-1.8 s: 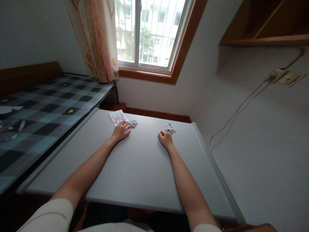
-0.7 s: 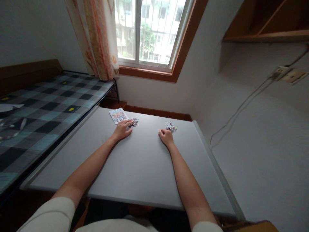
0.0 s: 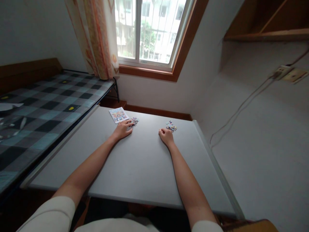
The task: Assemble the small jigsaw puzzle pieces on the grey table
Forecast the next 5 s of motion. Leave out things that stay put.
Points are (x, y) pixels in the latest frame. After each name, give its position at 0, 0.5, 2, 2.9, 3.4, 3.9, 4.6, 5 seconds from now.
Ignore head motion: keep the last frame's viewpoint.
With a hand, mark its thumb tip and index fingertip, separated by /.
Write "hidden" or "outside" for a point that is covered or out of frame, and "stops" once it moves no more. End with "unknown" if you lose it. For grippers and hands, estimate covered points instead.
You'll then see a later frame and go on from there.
left hand: (131, 129)/(134, 124) (131, 128)/(134, 124) (138, 134)/(141, 133) stops

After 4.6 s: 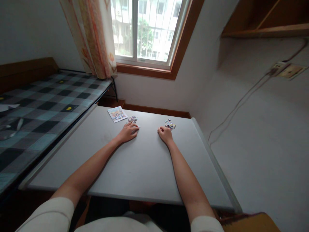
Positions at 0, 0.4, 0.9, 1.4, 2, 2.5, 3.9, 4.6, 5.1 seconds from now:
left hand: (137, 132)/(140, 131) (136, 133)/(140, 130) (136, 132)/(139, 129) (134, 130)/(132, 133) (135, 130)/(137, 126) (135, 130)/(137, 128) (138, 133)/(140, 131) (137, 133)/(140, 130) (137, 133)/(140, 129)

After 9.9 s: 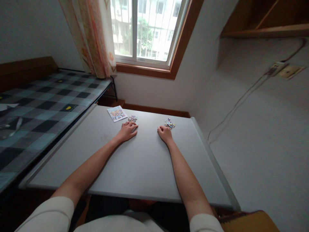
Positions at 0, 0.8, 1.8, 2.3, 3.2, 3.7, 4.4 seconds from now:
left hand: (137, 131)/(139, 127) (137, 131)/(139, 127) (133, 126)/(135, 123) (128, 125)/(132, 123) (130, 126)/(133, 126) stops

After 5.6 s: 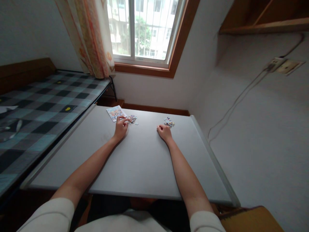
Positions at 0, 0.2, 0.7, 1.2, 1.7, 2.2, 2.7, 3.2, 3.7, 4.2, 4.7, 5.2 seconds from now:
left hand: (126, 123)/(130, 120) (124, 125)/(130, 121) (127, 124)/(130, 122) (127, 125)/(125, 122) (126, 124)/(126, 123) (126, 124)/(125, 124) (126, 124)/(125, 123) (126, 124)/(125, 124) (126, 125)/(126, 125) (128, 125)/(128, 125) stops

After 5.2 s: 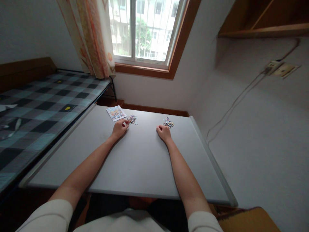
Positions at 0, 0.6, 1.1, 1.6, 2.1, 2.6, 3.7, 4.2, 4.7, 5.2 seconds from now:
left hand: (128, 124)/(129, 124) (129, 124)/(129, 124) (129, 124)/(129, 125) (129, 124)/(129, 125) (129, 125)/(129, 125) (130, 125)/(129, 125) (129, 124)/(129, 125) (129, 124)/(129, 123) (130, 125)/(131, 123) (136, 133)/(138, 127)

